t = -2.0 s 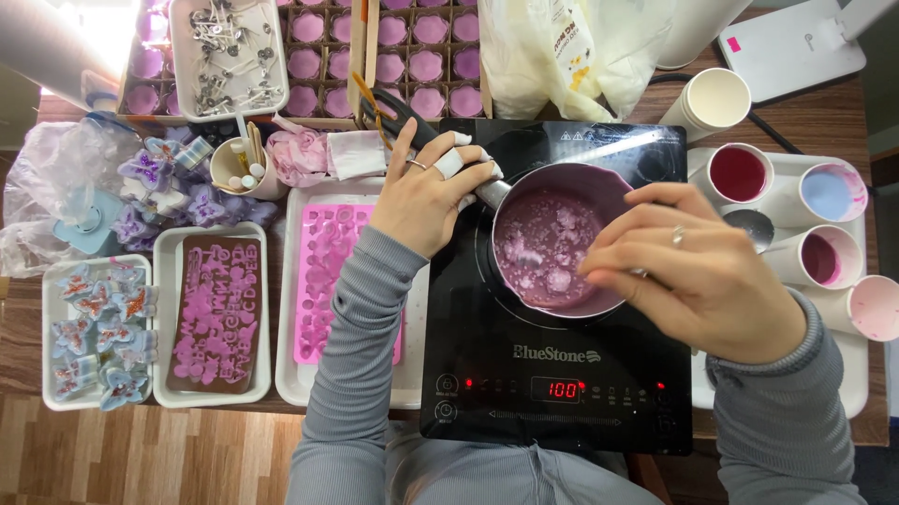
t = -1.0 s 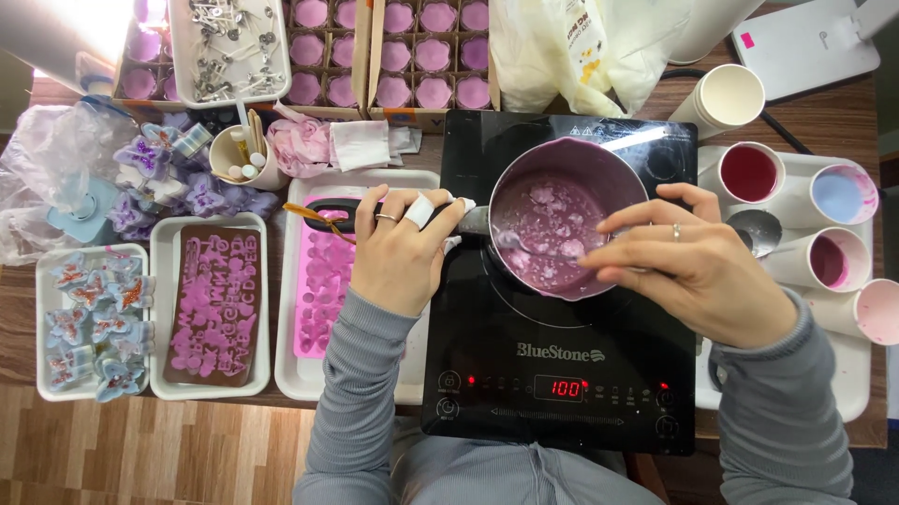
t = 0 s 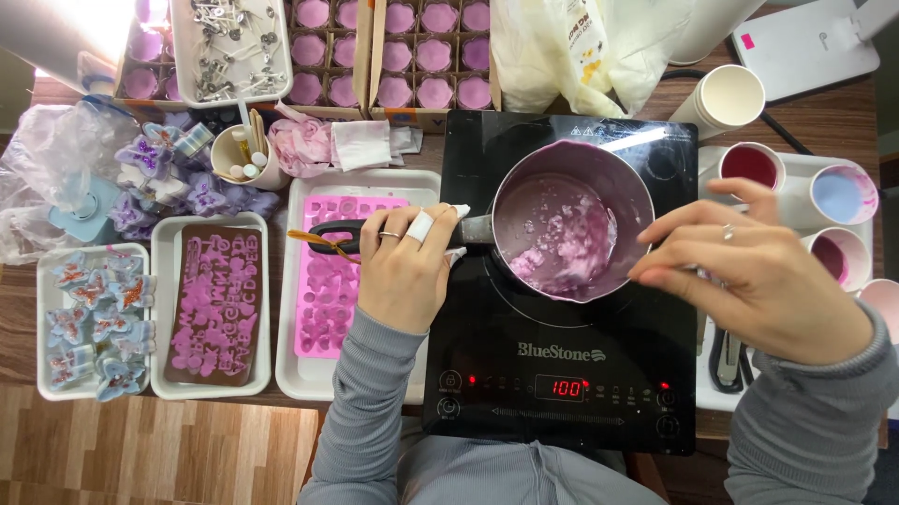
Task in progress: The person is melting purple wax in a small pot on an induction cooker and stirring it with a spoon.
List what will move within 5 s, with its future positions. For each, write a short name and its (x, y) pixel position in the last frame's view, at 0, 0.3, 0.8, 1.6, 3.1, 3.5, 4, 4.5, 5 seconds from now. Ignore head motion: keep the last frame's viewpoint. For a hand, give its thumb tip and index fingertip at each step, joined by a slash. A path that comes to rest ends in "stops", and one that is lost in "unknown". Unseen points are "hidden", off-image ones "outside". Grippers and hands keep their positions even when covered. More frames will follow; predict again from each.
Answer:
long metal spoon: (639, 269) (624, 216) (656, 246) (652, 241) (640, 233) (642, 229) (616, 235) (622, 221) (651, 234)
right hand: (650, 281)/(644, 279) (628, 234)/(621, 221) (659, 255)/(655, 253) (657, 254)/(655, 247) (647, 230)/(655, 229) (652, 227)/(659, 228) (621, 264)/(616, 251) (625, 239)/(623, 228) (654, 243)/(655, 241)

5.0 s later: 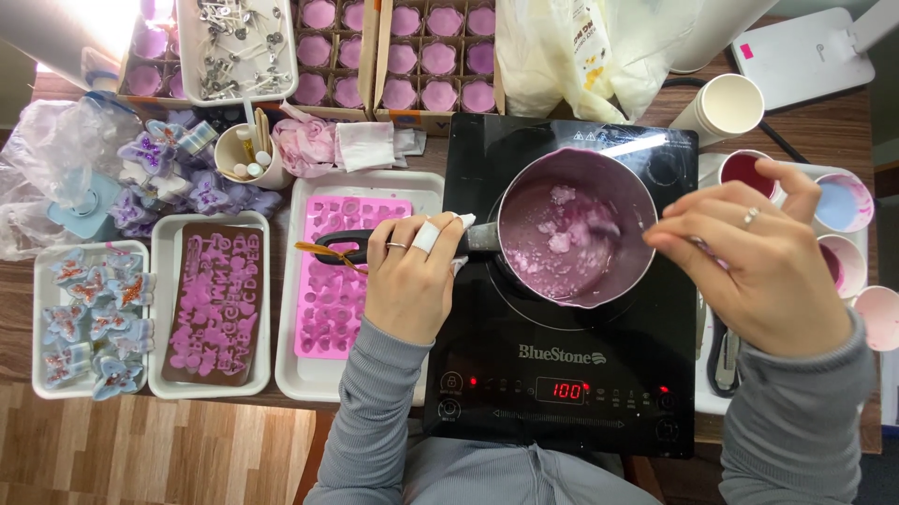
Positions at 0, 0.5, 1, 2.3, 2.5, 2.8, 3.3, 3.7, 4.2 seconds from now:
long metal spoon: (653, 236) (629, 286) (604, 240) (644, 185) (615, 206) (646, 212) (681, 178) (654, 191) (646, 178)
right hand: (656, 245)/(656, 243) (636, 290)/(633, 292) (623, 250)/(615, 241) (690, 149)/(677, 169) (642, 185)/(641, 193) (693, 177)/(683, 192) (736, 130)/(718, 165) (701, 149)/(686, 170) (686, 139)/(674, 160)

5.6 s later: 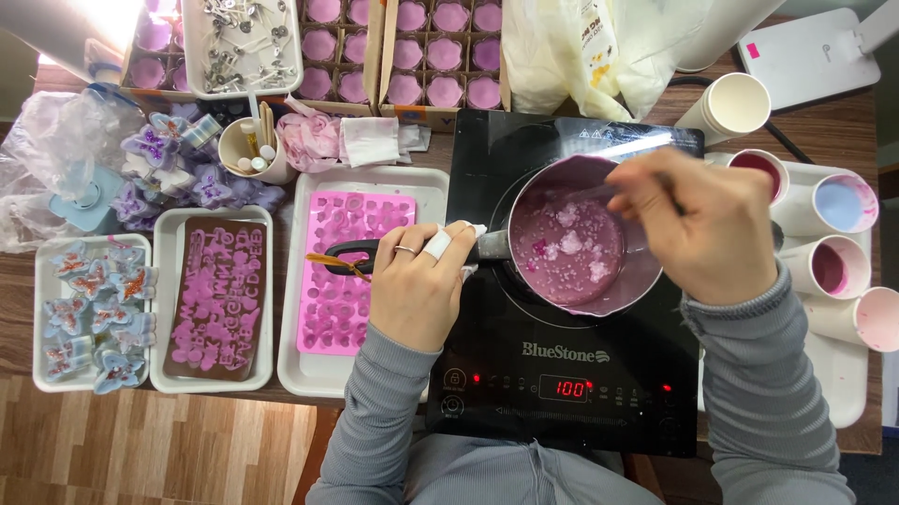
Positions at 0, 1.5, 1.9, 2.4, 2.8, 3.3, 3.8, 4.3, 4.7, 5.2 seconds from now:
long metal spoon: (618, 191) (610, 294) (639, 219) (632, 291) (605, 242) (646, 265) (586, 274) (658, 220) (645, 220) (645, 280)
white tissue: (440, 244) (438, 242) (439, 242) (437, 243) (420, 242) (406, 237) (417, 237) stops
left hand: (460, 265)/(470, 228) (459, 265)/(468, 229) (459, 265)/(470, 229) (459, 265)/(470, 228) (455, 266)/(454, 222) (456, 267)/(440, 227) (464, 266)/(451, 225) stops
right hand: (628, 172)/(622, 176) (621, 317)/(606, 291) (637, 235)/(643, 219) (637, 301)/(636, 289) (608, 264)/(603, 238) (646, 273)/(649, 263) (604, 305)/(587, 277) (684, 204)/(674, 207) (656, 219)/(655, 212) (661, 292)/(652, 278)

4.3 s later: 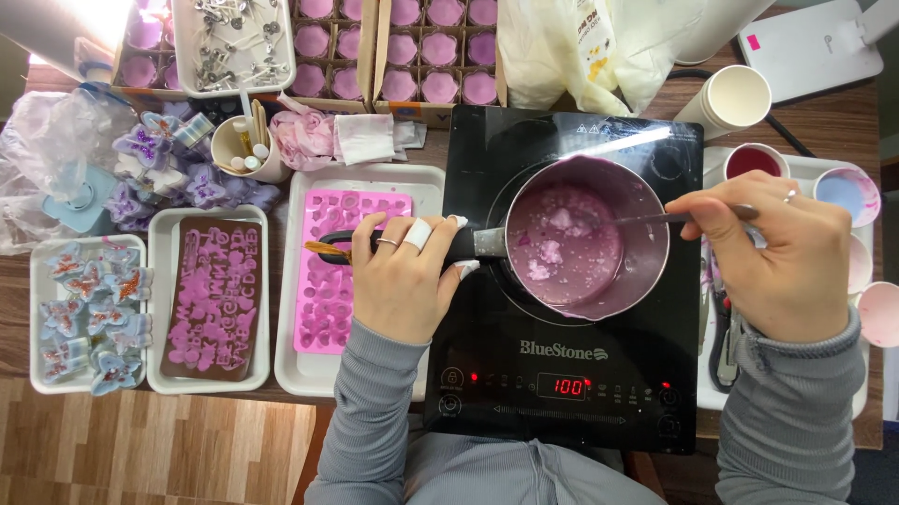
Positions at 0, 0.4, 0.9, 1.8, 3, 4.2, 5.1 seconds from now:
long metal spoon: (660, 217) (647, 217) (647, 278) (682, 240) (712, 279) (633, 290) (586, 263)
right hand: (686, 201)/(676, 204) (658, 217)/(657, 209) (663, 291)/(654, 276) (762, 218)/(725, 230) (828, 295)/(782, 305) (673, 312)/(675, 302) (578, 324)/(593, 298)

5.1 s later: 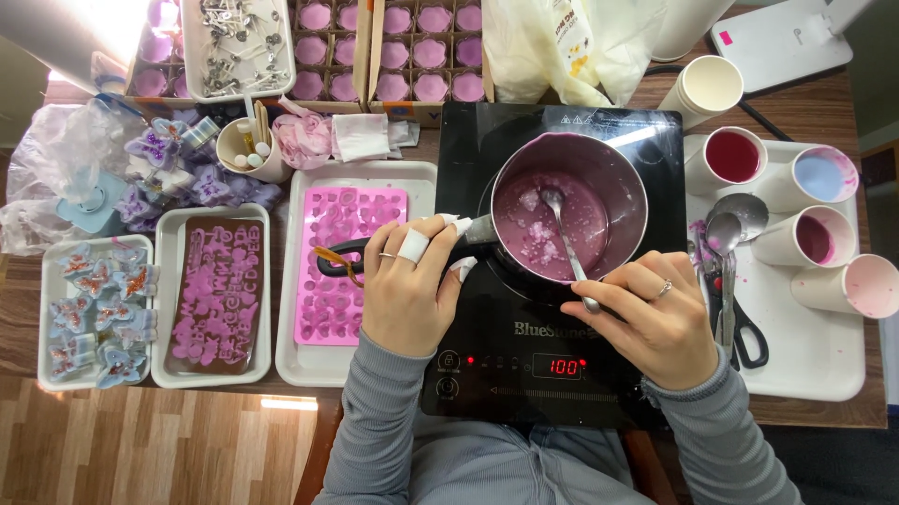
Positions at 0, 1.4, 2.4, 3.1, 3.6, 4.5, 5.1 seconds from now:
small metal saucepan with black handle: (569, 208) (343, 246) (343, 246) (343, 246) (343, 246) (343, 246) (536, 223)
long metal spoon: hidden hidden (542, 242) (542, 242) (553, 258) (585, 273) (649, 335)
white tissue: (414, 245) (521, 308) (545, 313) (540, 312) (532, 315) (542, 355) (375, 268)
left hand: (464, 264)/(453, 225) (570, 322)/(577, 290) (550, 338)/(552, 302) (546, 338)/(543, 299) (545, 340)/(540, 297) (575, 384)/(576, 325) (435, 273)/(422, 235)
right hand: (568, 313)/(580, 286) (586, 309)/(595, 288) (551, 275)/(559, 271) (549, 266)/(560, 273) (569, 278)/(577, 286) (608, 294)/(620, 283) (691, 333)/(675, 329)

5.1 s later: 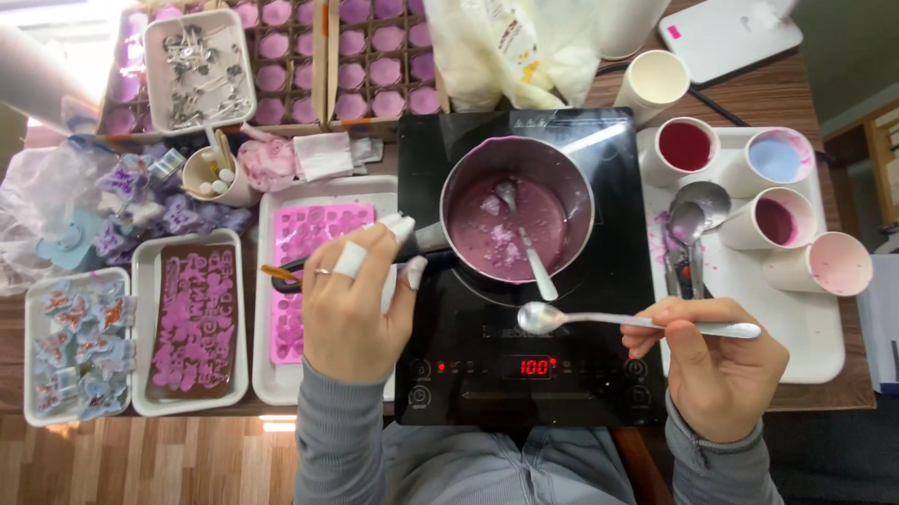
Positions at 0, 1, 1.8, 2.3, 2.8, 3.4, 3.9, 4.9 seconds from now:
small metal saucepan with black handle: (517, 209) (551, 200) stops
long metal spoon: (635, 321) (617, 318) (631, 328) (643, 313) (646, 335) (625, 327) (597, 335) (577, 318)
white tissue: (353, 260) (404, 218) stops
left hand: (416, 263)/(401, 224) (459, 254)/(436, 209) stops
right hand: (678, 318)/(661, 314) (638, 320)/(634, 309) (661, 330)/(655, 325) (683, 315)/(675, 308) (679, 328)/(672, 320) (650, 328)/(651, 322) (620, 340)/(622, 333) (601, 328)/(601, 314)

